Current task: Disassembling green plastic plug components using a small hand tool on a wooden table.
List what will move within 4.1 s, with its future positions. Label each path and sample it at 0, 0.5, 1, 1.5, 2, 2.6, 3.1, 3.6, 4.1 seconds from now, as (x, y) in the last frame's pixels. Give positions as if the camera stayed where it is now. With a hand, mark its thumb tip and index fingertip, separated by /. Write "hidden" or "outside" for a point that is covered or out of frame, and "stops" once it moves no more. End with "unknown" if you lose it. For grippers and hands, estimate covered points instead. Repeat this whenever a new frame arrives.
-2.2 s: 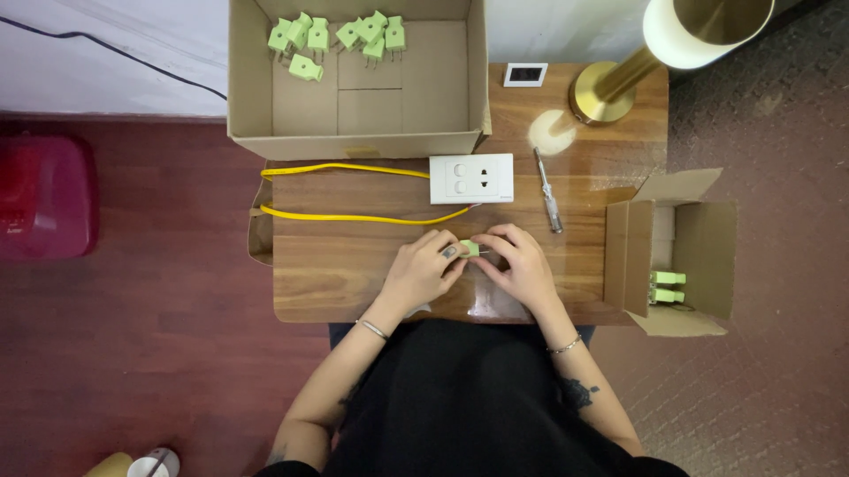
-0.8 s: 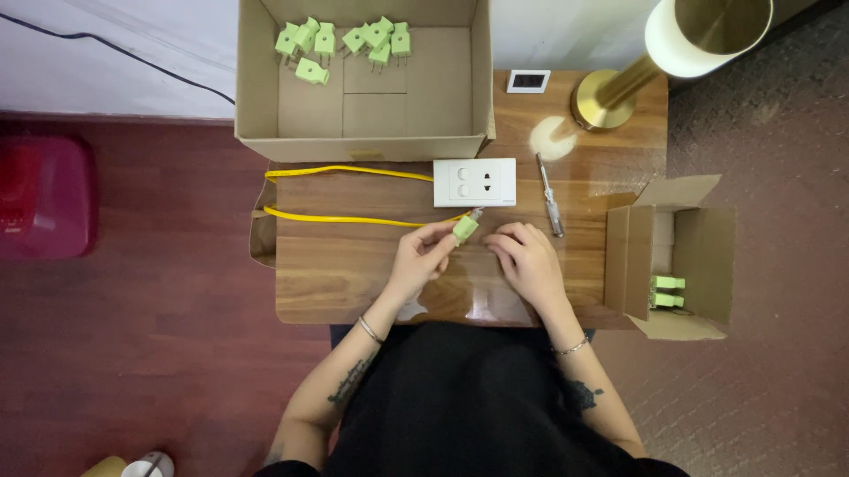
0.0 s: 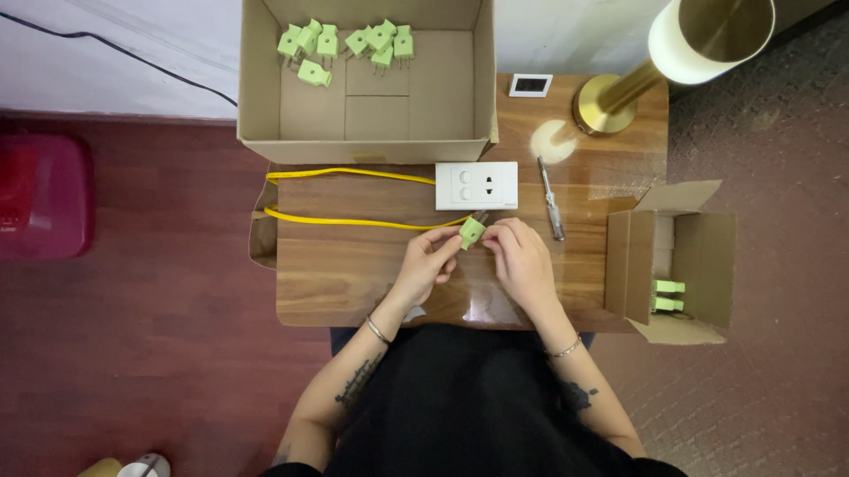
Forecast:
clear-handled tester screwdriver: (550, 201) (550, 201) (550, 201) (553, 203) (527, 249) (512, 255) stops
right hand: (484, 238)/(486, 239) (473, 235)/(478, 235) (539, 220)/(549, 212) (553, 221)/(566, 217) (531, 259)/(536, 252) (518, 264)/(521, 260) (512, 261)/(518, 251) (517, 261)/(519, 247) (514, 265)/(517, 261)

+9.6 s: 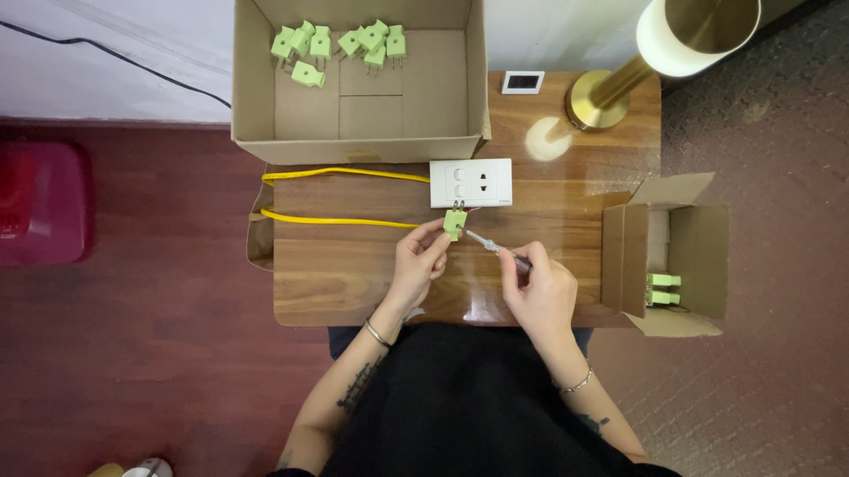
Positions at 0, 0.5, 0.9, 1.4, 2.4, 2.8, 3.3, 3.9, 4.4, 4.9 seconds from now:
green plastic two-pin plug: (454, 223) (455, 225) (457, 226) (457, 225) (457, 225) (457, 224) (458, 219) (459, 221) (450, 228) (525, 231)
clear-handled tester screwdriver: (496, 249) (499, 250) (500, 250) (497, 249) (496, 249) (496, 251) (545, 236) (539, 209) (528, 204) (528, 206)
left hand: (449, 235)/(449, 219) (445, 231)/(452, 218) (443, 231)/(452, 220) (446, 232)/(452, 221) (449, 233)/(451, 221) (450, 232)/(452, 220) (449, 228)/(452, 217) (450, 229)/(455, 219) (442, 236)/(448, 221) (524, 228)/(527, 214)
right hand: (502, 254)/(514, 260) (504, 264)/(508, 252) (507, 264)/(510, 254) (507, 262)/(508, 255) (500, 257)/(507, 259) (501, 256)/(508, 262) (549, 244)/(557, 239) (534, 226)/(548, 218) (534, 216)/(542, 207) (515, 198)/(516, 188)

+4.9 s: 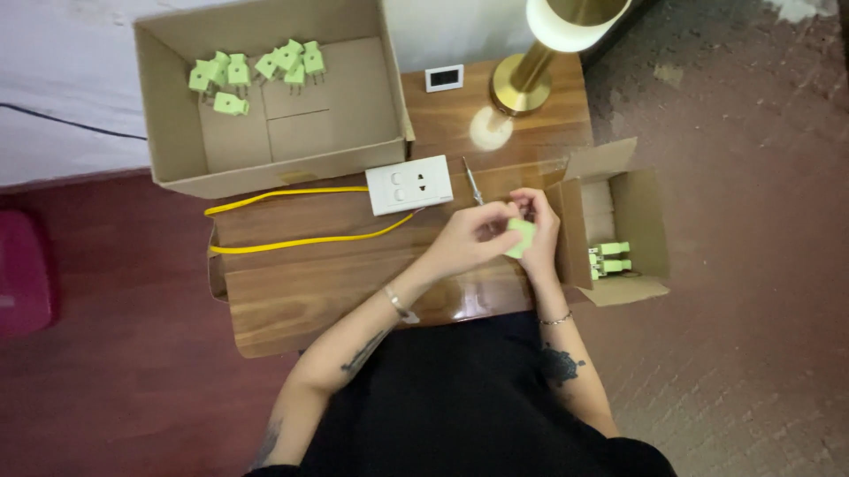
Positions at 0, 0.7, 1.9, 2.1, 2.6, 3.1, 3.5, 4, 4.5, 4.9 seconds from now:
clear-handled tester screwdriver: (478, 197) (478, 197) (478, 197) (478, 197) (478, 197) (478, 197) (478, 197) (478, 197) (478, 197) (521, 212)
green plastic two-pin plug: (287, 56) (287, 56) (287, 56) (323, 86) (398, 149) (467, 206) (464, 242) stops
left hand: (519, 235)/(521, 221) (588, 235)/(594, 233) (482, 114)/(482, 121) (361, 53)/(371, 56) (366, 71)/(364, 61) (458, 225)/(453, 205) (467, 263)/(462, 238) (453, 253)/(465, 252) (461, 258)/(458, 240) (461, 257)/(459, 240)
right hand: (512, 206)/(512, 197) (497, 200)/(495, 193) (555, 220)/(552, 215) (559, 222)/(554, 218) (561, 224)/(556, 222) (559, 225)/(556, 220) (556, 225)/(552, 220) (553, 226)/(549, 221) (546, 227)/(544, 222) (523, 230)/(537, 228)

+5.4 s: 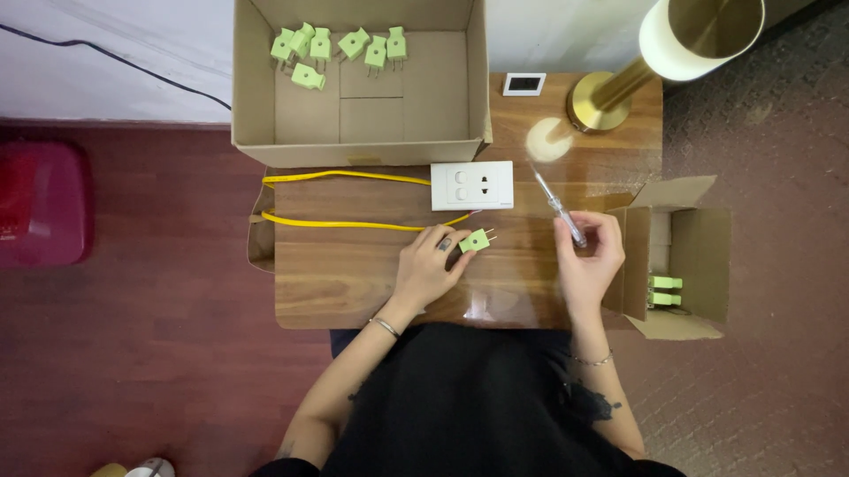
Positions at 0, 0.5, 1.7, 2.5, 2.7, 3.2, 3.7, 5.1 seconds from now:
clear-handled tester screwdriver: (558, 208) (522, 234) (481, 242) (489, 243) (487, 240) (486, 242) (494, 247) (488, 234)
right hand: (555, 220)/(570, 215) (505, 234)/(518, 228) (476, 245)/(473, 242) (497, 242)/(487, 239) (494, 241)/(474, 220) (477, 248)/(479, 237) (471, 257)/(486, 238) (491, 236)/(485, 202)

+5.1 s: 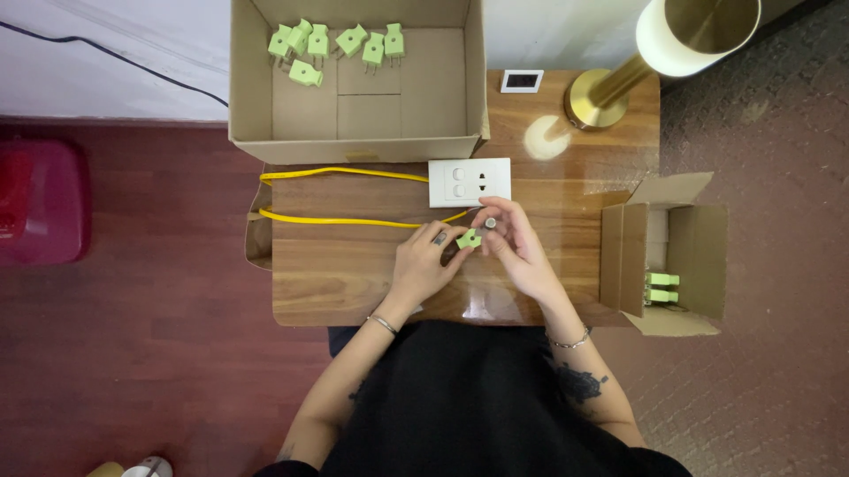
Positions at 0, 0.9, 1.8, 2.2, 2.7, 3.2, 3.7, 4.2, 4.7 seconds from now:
clear-handled tester screwdriver: (486, 228) (488, 237) (479, 235) (484, 242) (482, 235) (481, 226) (488, 227) (551, 228) (548, 200)
right hand: (489, 231)/(483, 198) (470, 251)/(479, 223) (488, 235)/(476, 214) (466, 256)/(487, 229) (478, 238)/(473, 226) (480, 233)/(476, 208) (483, 231)/(481, 214) (548, 233)/(562, 229) (547, 225)/(551, 218)

